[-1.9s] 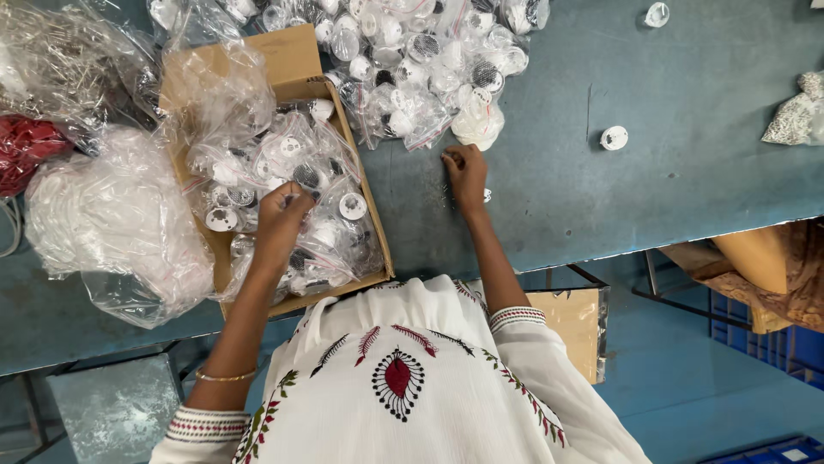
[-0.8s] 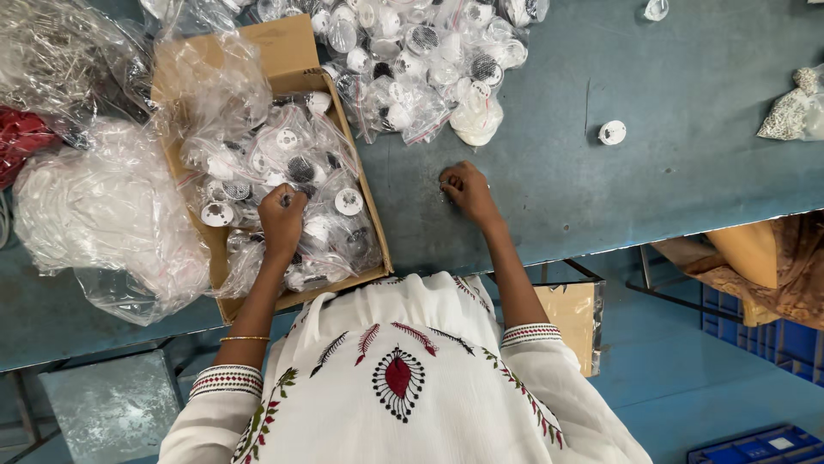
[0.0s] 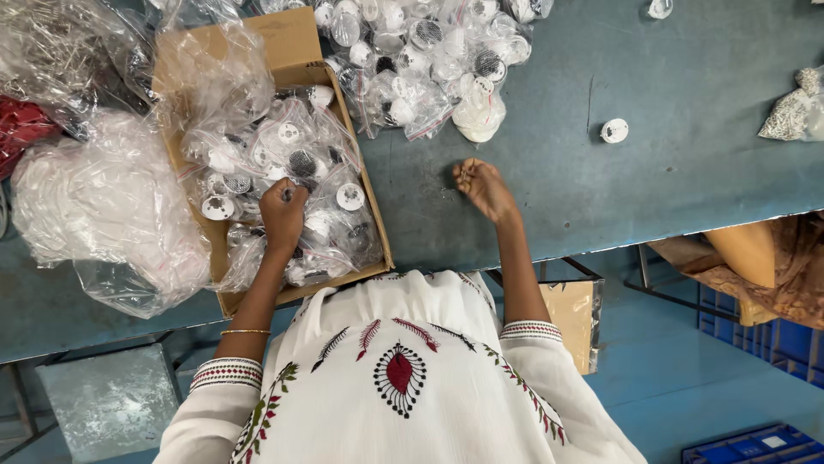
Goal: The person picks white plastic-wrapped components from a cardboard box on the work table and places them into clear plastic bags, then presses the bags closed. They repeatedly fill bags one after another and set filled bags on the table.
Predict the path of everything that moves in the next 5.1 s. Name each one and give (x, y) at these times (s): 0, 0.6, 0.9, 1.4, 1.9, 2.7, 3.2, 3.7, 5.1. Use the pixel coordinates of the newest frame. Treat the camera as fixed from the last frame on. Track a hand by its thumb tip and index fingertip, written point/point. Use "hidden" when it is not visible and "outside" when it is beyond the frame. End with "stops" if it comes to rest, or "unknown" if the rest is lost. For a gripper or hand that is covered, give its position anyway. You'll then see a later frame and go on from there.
bunch of tiny metal screws: (463, 178) (471, 195) (475, 202) (480, 213) (527, 232) hidden hidden hidden hidden
left hand: (305, 179)/(302, 192) (298, 178)/(288, 196) (293, 181)/(289, 195) (286, 182)/(284, 193) (283, 180)/(280, 193) (293, 174)/(300, 183) (288, 176)/(293, 186) (288, 177)/(291, 189) (270, 198)/(257, 181)
right hand: (467, 153)/(461, 163) (434, 188)/(438, 184) (431, 184)/(435, 184) (485, 193)/(471, 192) (568, 234)/(531, 212) outside unknown

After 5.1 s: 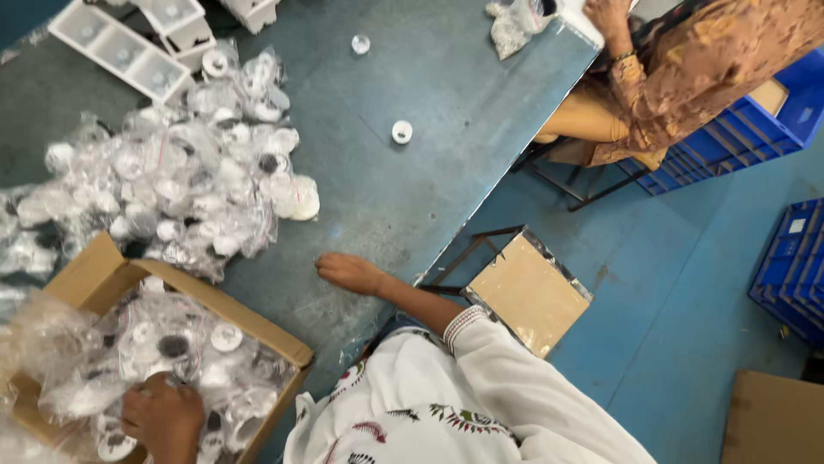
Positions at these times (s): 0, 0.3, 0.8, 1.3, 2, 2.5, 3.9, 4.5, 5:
small white plastic bits: hidden hidden (364, 283) hidden hidden (425, 331) hidden outside hidden
left hand: (182, 378)/(160, 373) (329, 359)/(348, 352) (398, 287)/(424, 273) (391, 284)/(428, 278) (393, 286)/(424, 278) (431, 303)/(442, 310) (472, 125)/(468, 107) (481, 137)/(476, 117) (490, 120)/(483, 112)
right hand: (324, 278)/(317, 271) (332, 277)/(328, 271) (361, 290)/(355, 280) (396, 314)/(392, 305) (378, 302)/(357, 286) (431, 311)/(426, 301) outside outside outside

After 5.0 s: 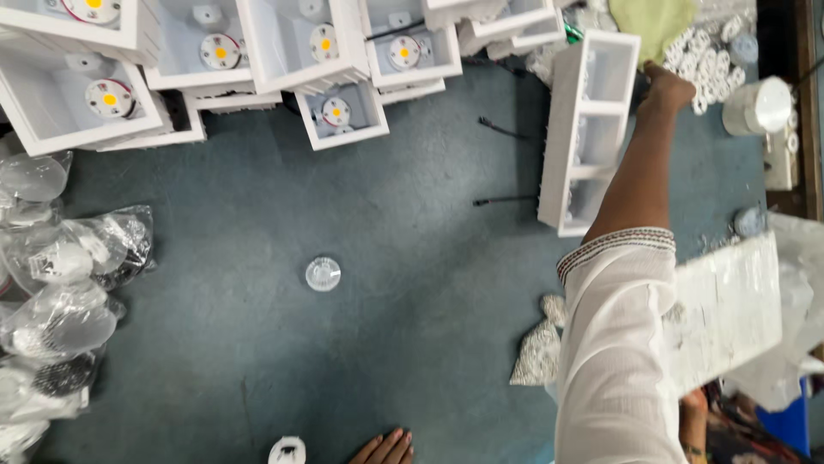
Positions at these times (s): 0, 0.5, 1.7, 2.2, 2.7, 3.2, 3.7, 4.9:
yellow-green cloth: (651, 26) (675, 105) (632, 136) stops
left hand: (421, 456)/(423, 435) outside/(412, 448) (422, 454)/(419, 431) outside/(398, 452) outside outside outside outside
right hand: (646, 38)/(659, 50) (685, 139)/(674, 137) outside (492, 361)/(471, 367) outside outside outside outside

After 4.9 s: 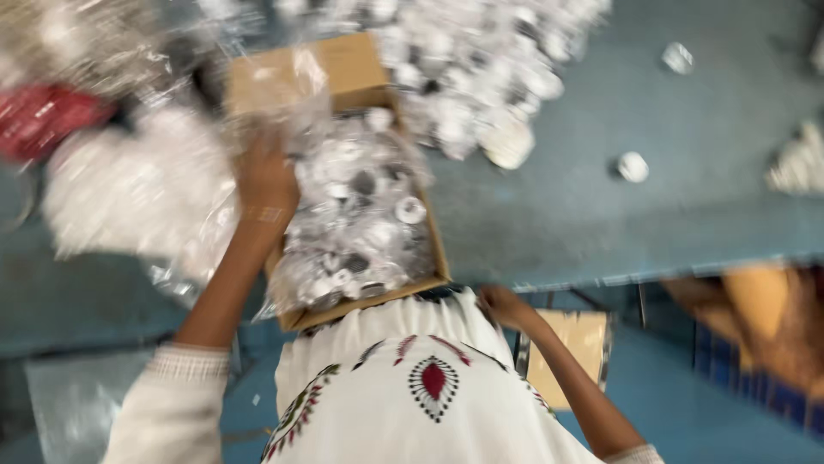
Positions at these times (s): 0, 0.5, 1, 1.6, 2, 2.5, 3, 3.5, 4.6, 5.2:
white round plastic component: (632, 166) (632, 166) (636, 158) (645, 156) stops
small bag of cream-white discs: (507, 139) (507, 139) (507, 139) (508, 142) (494, 155) (634, 140) (670, 113) stops
flat white disc with holes: hidden hidden hidden hidden hidden hidden (512, 117) (582, 158) (575, 180) (575, 180)
left hand: (291, 161)/(281, 120) (344, 265)/(346, 232) (358, 256)/(358, 225) (437, 216)/(446, 200) (515, 161)/(497, 143) (459, 190)/(462, 185) (449, 204)/(448, 200) (453, 204)/(452, 201) (447, 206)/(443, 203) (446, 192)/(445, 187)
right hand: (474, 300)/(482, 304) (574, 183)/(641, 180) (613, 153)/(662, 137) (533, 124)/(533, 128) (505, 171)/(506, 176) (686, 122)/(688, 126) (508, 135)/(527, 112) (581, 145)/(581, 146) (441, 153)/(479, 112) (568, 138)/(560, 138)

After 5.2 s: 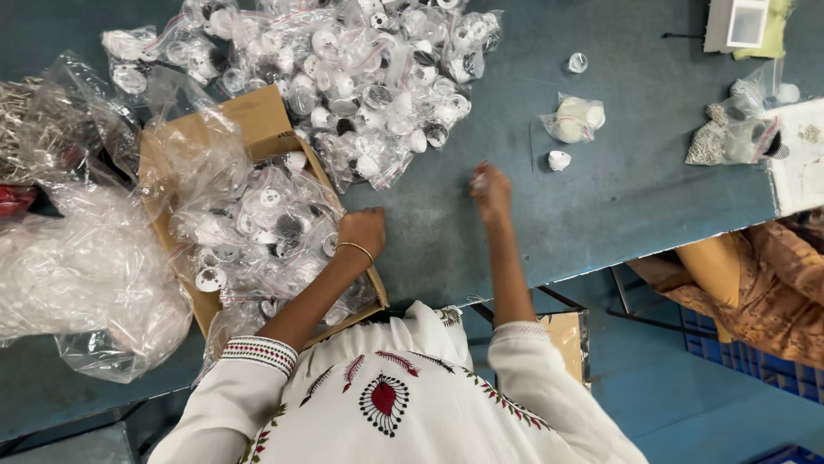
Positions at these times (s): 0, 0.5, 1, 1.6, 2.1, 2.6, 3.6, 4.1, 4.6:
clear round plastic lens: (577, 62) (576, 54) (576, 48) (453, 117) hidden hidden hidden hidden hidden
large empty clear plastic bag: (200, 148) (200, 148) (217, 148) (154, 169) (212, 182) (165, 205) (176, 159) stops
small clear zip bag with components: hidden hidden hidden hidden hidden (351, 143) (408, 220) (405, 209) (394, 207)
left hand: (380, 220)/(379, 216) (358, 218)/(359, 207) (293, 156)/(227, 116) (102, 175)/(99, 200) (257, 220)/(246, 215) (74, 263)/outside (377, 220)/(382, 221) (383, 219)/(384, 217) (385, 216)/(387, 216)
right hand: (485, 151)/(479, 152) (562, 26)/outside (557, 47)/(573, 29) (468, 97)/(450, 94) (210, 194)/(201, 186) (332, 149)/(326, 123) (427, 213)/(420, 216) (391, 212)/(387, 219) (393, 219)/(401, 218)

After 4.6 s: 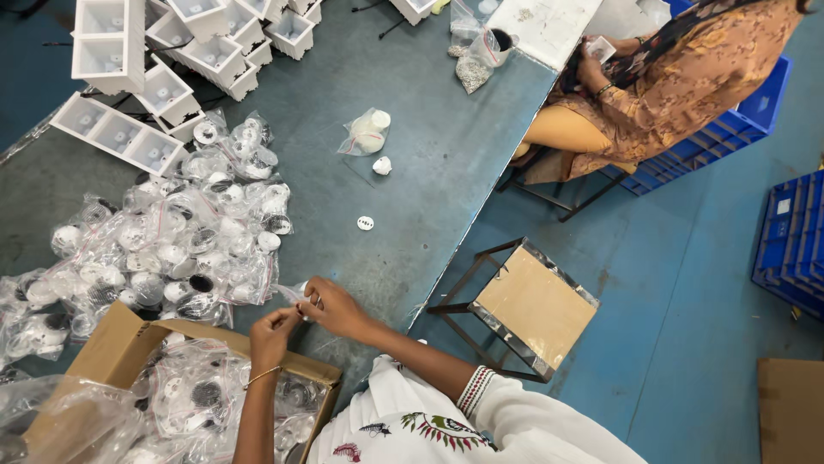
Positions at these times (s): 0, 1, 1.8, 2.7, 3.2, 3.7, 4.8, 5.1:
small clear zip bag with components: (297, 296) (299, 306) (315, 314) (319, 316) (339, 295) (341, 287) (358, 286) (337, 279)
left hand: (299, 309)/(303, 307) (299, 305)/(303, 303) (320, 310)/(321, 319) (308, 305)/(313, 319) (300, 319)/(300, 330) (361, 383)/(360, 400) (333, 284)/(333, 275) (313, 279)/(312, 270)
right hand: (300, 306)/(309, 299) (302, 310)/(303, 312) (317, 304)/(319, 315) (324, 301)/(326, 310) (360, 267)/(364, 277) (356, 252)/(358, 264) (346, 260)/(340, 278) (342, 258)/(325, 276)

